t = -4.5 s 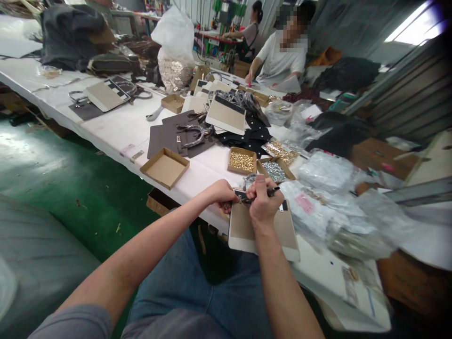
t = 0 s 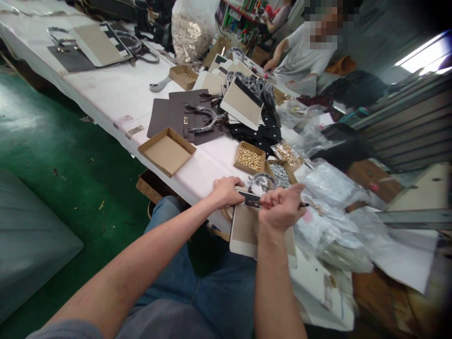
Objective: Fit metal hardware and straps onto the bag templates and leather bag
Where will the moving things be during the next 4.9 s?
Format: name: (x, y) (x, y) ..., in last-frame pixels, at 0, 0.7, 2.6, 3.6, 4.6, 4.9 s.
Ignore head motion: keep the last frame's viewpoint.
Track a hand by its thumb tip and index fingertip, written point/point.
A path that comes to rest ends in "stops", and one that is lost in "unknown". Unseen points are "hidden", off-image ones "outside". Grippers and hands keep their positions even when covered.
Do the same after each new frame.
beige bag panel with black trim and handle: (262, 231) (265, 228) (268, 229) (272, 241) (265, 235) (266, 236)
dark-handled screwdriver: (281, 203) (262, 170) (273, 194) (307, 221) (266, 203) (265, 203)
left hand: (243, 198)/(244, 188) (245, 198)/(247, 187) (242, 198)/(244, 184) (245, 200)/(244, 206) (233, 197)/(229, 203) (232, 196)/(227, 203)
right hand: (301, 183)/(283, 205) (254, 151)/(259, 165) (283, 177)/(271, 194) (323, 188)/(306, 209) (265, 180)/(259, 201) (268, 178)/(259, 200)

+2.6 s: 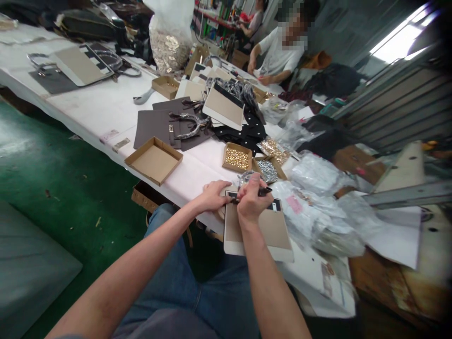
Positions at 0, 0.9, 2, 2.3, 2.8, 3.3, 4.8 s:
beige bag panel with black trim and handle: (256, 227) (259, 238) (253, 233) stops
dark-handled screwdriver: (253, 193) (283, 215) (244, 203) (241, 202) (232, 200) (242, 196) hidden
left hand: (230, 200)/(231, 186) (231, 202)/(229, 207) (220, 199)/(217, 206) stops
right hand: (258, 176)/(251, 193) (291, 183)/(282, 204) (239, 181)/(239, 201) (239, 179)/(238, 200) (227, 180)/(228, 201) (245, 177)/(243, 198) unknown

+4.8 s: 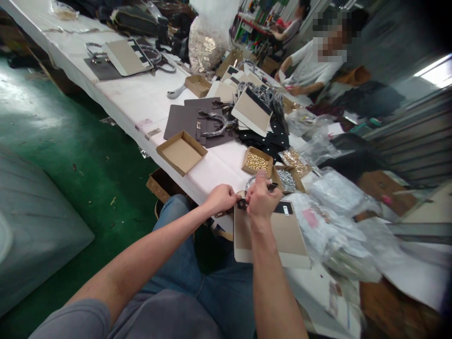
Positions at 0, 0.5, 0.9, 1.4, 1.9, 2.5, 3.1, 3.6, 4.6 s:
beige bag panel with black trim and handle: (269, 234) (267, 234) (266, 234) (265, 233) (264, 233) (266, 233) (264, 223) (255, 220) (268, 235)
dark-handled screwdriver: hidden (261, 195) (252, 194) (278, 206) (268, 202) (261, 200) (267, 187) (259, 186) (295, 201)
left hand: (240, 197)/(234, 202) (240, 197)/(233, 203) (238, 197)/(232, 204) (240, 196)/(234, 203) (240, 196)/(232, 205) (239, 199)/(239, 204) (237, 189)/(234, 199) (247, 204)/(238, 208) (288, 234)/(266, 226)

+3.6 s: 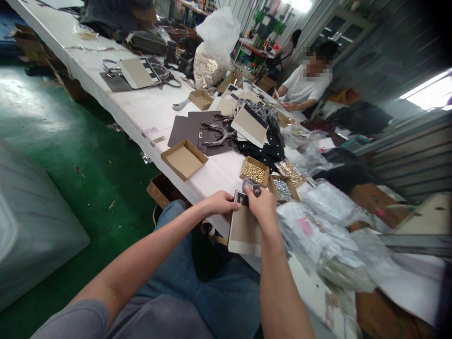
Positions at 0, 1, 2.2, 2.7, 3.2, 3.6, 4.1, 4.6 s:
beige bag panel with black trim and handle: (252, 224) (264, 236) (252, 233) stops
dark-handled screwdriver: (256, 192) (288, 206) (261, 199) (258, 199) (281, 214) (272, 210) (269, 206) (269, 206)
left hand: (245, 208)/(236, 212) (280, 234)/(261, 227) (249, 213)/(239, 206) (250, 209)/(246, 209) (248, 204)/(243, 212) (245, 199)/(243, 205) (242, 197)/(241, 210) (238, 197)/(239, 210)
right hand: (248, 187)/(250, 192) (274, 192)/(275, 199) (252, 191)/(253, 196) (249, 193)/(250, 199) (283, 192)/(276, 214) (275, 191)/(266, 211) (272, 187)/(262, 207) (275, 187)/(267, 207)

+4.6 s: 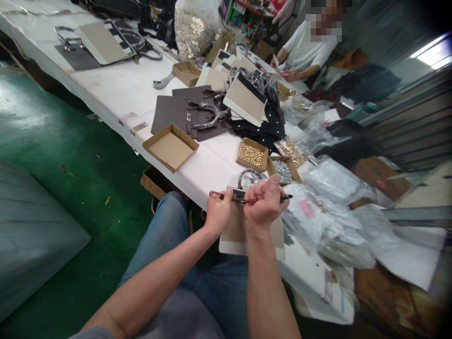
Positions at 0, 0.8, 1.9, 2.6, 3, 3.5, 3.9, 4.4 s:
beige bag panel with black trim and handle: (252, 225) (254, 228) (246, 224) (239, 244) (247, 255) (249, 231) (250, 229) (259, 235)
dark-handled screwdriver: (268, 198) (281, 195) (347, 210) (288, 236) (304, 247) (297, 216) (293, 216) (294, 219)
left hand: (233, 187)/(234, 201) (241, 187)/(240, 199) (225, 178)/(225, 188) (212, 201)/(216, 207) (222, 205)/(225, 212) (227, 183)/(228, 193) (236, 182)/(232, 192) (286, 200)/(281, 180)
right hand: (275, 174)/(265, 198) (291, 167)/(276, 194) (314, 196)/(316, 207) (271, 229)/(263, 218) (284, 243)/(273, 231) (278, 214)/(280, 217) (276, 216)/(281, 219) (279, 219)/(282, 221)

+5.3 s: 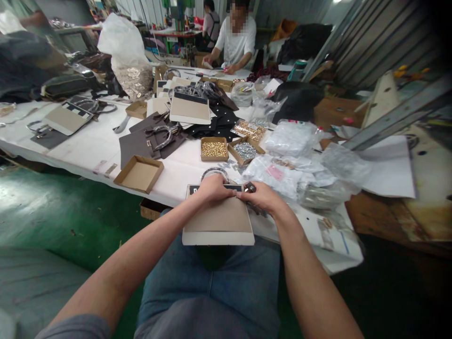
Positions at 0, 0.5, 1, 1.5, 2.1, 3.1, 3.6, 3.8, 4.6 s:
dark-handled screwdriver: (251, 191) (250, 189) (250, 188) (251, 186) (266, 176) (243, 172) (234, 165) (235, 169) (239, 186)
left hand: (236, 193)/(225, 192) (232, 195)/(223, 192) (230, 196)/(222, 189) (229, 195)/(221, 185) stops
right hand: (237, 194)/(244, 195) (236, 194)/(243, 195) (235, 195)/(241, 190) (234, 194)/(239, 186) (246, 170)/(254, 178) (237, 146)/(243, 165) (222, 146)/(232, 160) unknown

